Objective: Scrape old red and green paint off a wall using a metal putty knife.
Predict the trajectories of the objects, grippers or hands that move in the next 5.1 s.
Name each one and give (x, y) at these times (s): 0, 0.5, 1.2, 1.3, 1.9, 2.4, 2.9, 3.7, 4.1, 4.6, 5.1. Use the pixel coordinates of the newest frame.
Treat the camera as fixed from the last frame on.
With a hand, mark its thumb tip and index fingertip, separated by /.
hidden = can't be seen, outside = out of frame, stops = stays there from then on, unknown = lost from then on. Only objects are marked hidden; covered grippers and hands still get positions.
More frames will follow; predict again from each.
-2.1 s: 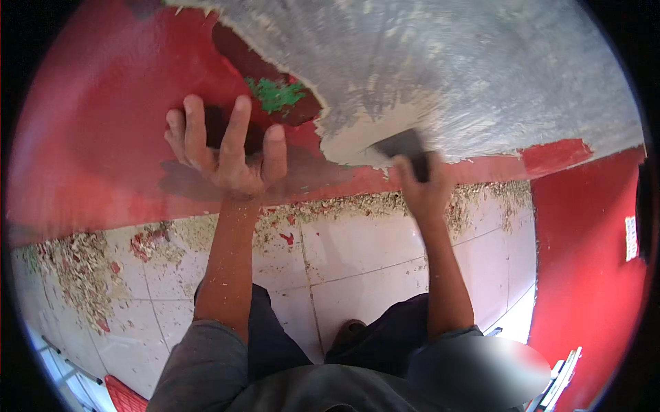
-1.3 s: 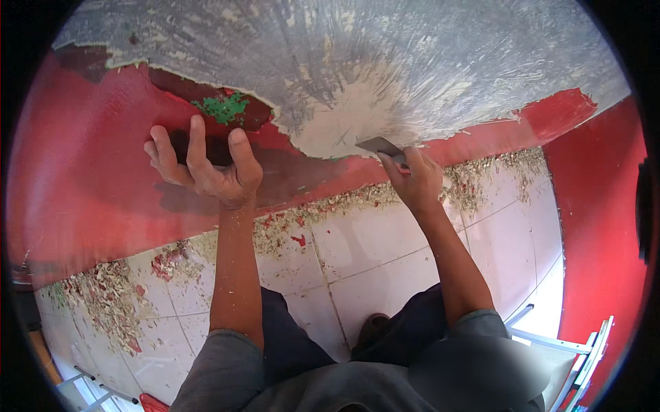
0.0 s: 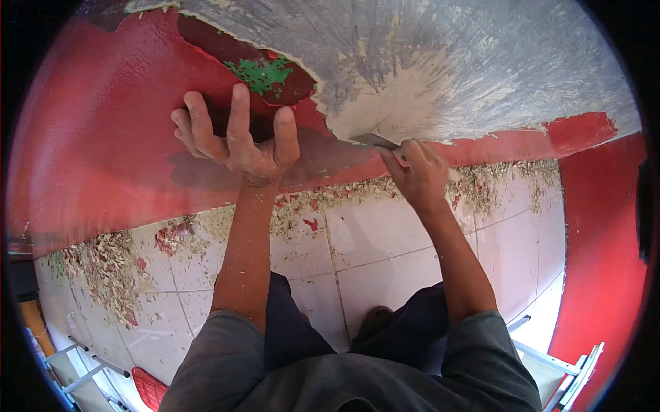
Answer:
metal putty knife: (390, 146) (390, 140) (463, 168) (472, 170) (456, 180) (454, 171) (477, 152) (503, 142) (514, 153) (535, 134) (561, 137)
left hand: (286, 109)/(241, 81) (282, 112)/(239, 84) (371, 261)/(370, 240) (390, 258)/(392, 232) (365, 235)/(360, 214) (311, 148)/(282, 115) (294, 138)/(261, 118) (299, 142)/(269, 127) unknown
right hand: (388, 143)/(410, 150) (390, 143)/(411, 149) (475, 137)/(478, 138) (483, 145)/(485, 146) (476, 159)/(476, 159) (465, 156)/(475, 153) (472, 145)/(495, 138) (509, 134)/(531, 124) (516, 149)/(529, 136) (532, 131)/(551, 120) (558, 131)/(571, 119)

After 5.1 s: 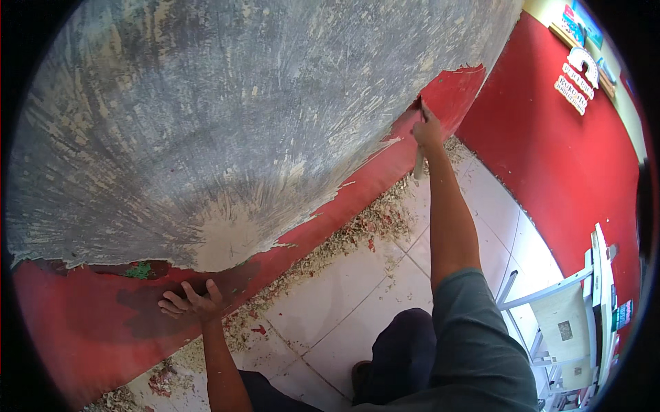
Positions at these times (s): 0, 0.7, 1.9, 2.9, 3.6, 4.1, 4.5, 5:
metal putty knife: (423, 129) (316, 286) (314, 287) (323, 277) (322, 281) (310, 280) (259, 282) (175, 141)
right hand: (416, 127)/(423, 106) (327, 289)/(310, 284) (332, 291)/(312, 287) (329, 284)/(316, 273) (328, 281)/(321, 276) (315, 288)/(306, 278) (276, 289)/(251, 270) (181, 166)/(173, 120)

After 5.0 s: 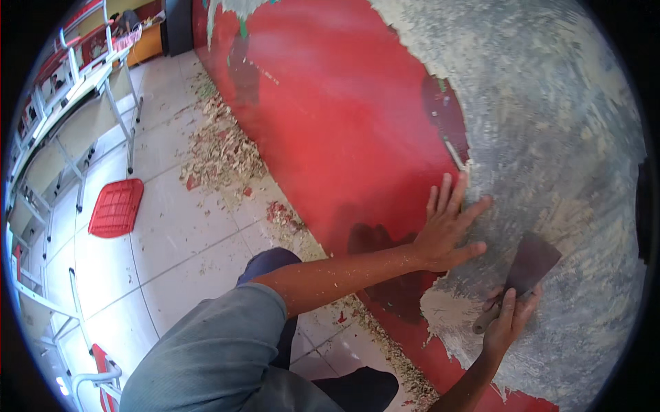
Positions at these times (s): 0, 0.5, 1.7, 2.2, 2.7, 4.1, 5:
metal putty knife: (521, 278) (468, 227) (483, 223) (482, 220) (482, 216) (487, 222) (485, 195)
left hand: (485, 241)/(480, 194) (465, 197)/(473, 205) (479, 194)/(490, 210) (477, 190)/(490, 205) (477, 185)/(490, 201) (483, 185)/(494, 201) (477, 158)/(488, 178)
right hand: (512, 288)/(528, 270) (463, 240)/(484, 215) (480, 252)/(503, 215) (478, 251)/(499, 214) (474, 245)/(496, 213) (474, 245)/(502, 213) (472, 209)/(502, 170)

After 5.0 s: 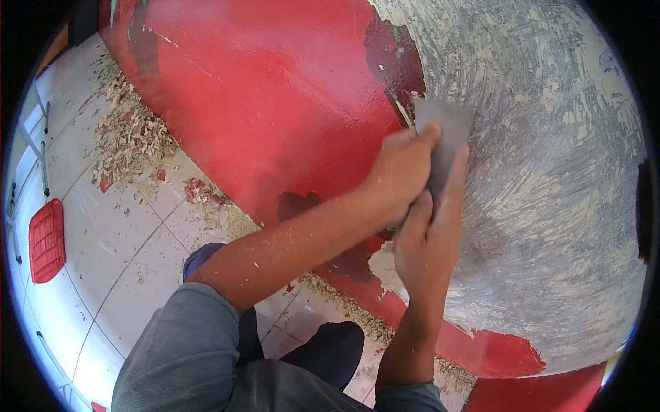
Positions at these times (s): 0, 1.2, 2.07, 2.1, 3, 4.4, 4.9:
metal putty knife: (441, 161) (453, 171) (441, 157) (441, 148) (442, 189) (434, 167) (434, 159)
left hand: (428, 115)/(440, 138) (441, 127)/(454, 148) (429, 108)/(444, 130) (429, 105)/(445, 128) (434, 146)/(446, 163) (426, 131)/(442, 153) (424, 121)/(439, 145)
right hand: (431, 182)/(466, 136) (445, 198)/(477, 150) (427, 176)/(464, 133) (428, 174)/(465, 130) (434, 217)/(464, 177) (431, 206)/(457, 163) (427, 191)/(455, 150)

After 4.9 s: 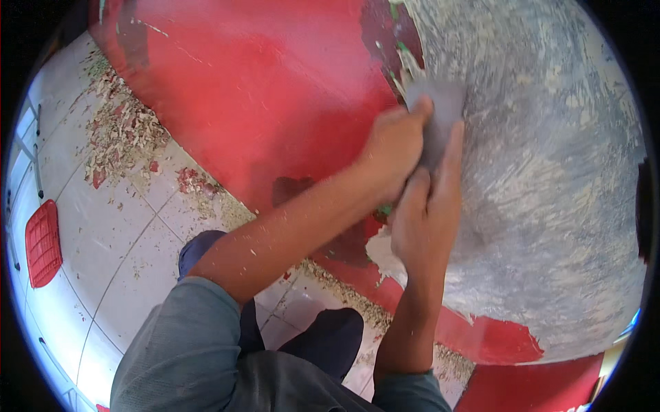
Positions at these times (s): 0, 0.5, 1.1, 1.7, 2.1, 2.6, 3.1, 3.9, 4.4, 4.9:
metal putty knife: (433, 143) (438, 163) (425, 139) (432, 151) (437, 184) (441, 183) (441, 180) (435, 176) (426, 160) (413, 134)
left hand: (422, 104)/(438, 129) (423, 113)/(439, 140) (414, 101)/(428, 124) (421, 115)/(434, 145) (428, 148)/(442, 172) (429, 146)/(446, 162) (425, 139)/(446, 157) (421, 133)/(438, 154) (416, 118)/(437, 139) (407, 96)/(425, 117)
right hand: (426, 176)/(455, 134) (426, 183)/(459, 138) (415, 172)/(444, 129) (420, 188)/(460, 144) (428, 222)/(451, 182) (441, 217)/(460, 173) (440, 212)/(463, 161) (429, 205)/(458, 157) (422, 195)/(454, 147) (412, 171)/(446, 123)

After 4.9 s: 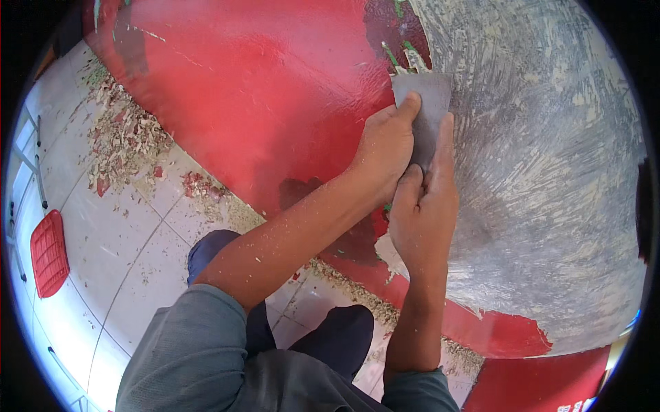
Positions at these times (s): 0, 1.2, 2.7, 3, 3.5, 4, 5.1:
metal putty knife: (423, 138) (436, 145) (430, 119) (430, 127) (418, 129) (405, 161) (414, 144)
left hand: (415, 99)/(433, 119) (423, 107)/(434, 131) (413, 82)/(428, 106) (419, 87)/(434, 109) (401, 82)/(407, 104) (396, 120)/(405, 133) (414, 117)/(426, 140)
right hand: (423, 175)/(455, 127) (420, 183)/(457, 142) (425, 155)/(459, 107) (423, 162)/(461, 116) (415, 154)/(460, 108) (402, 196)/(441, 152) (409, 195)/(437, 148)

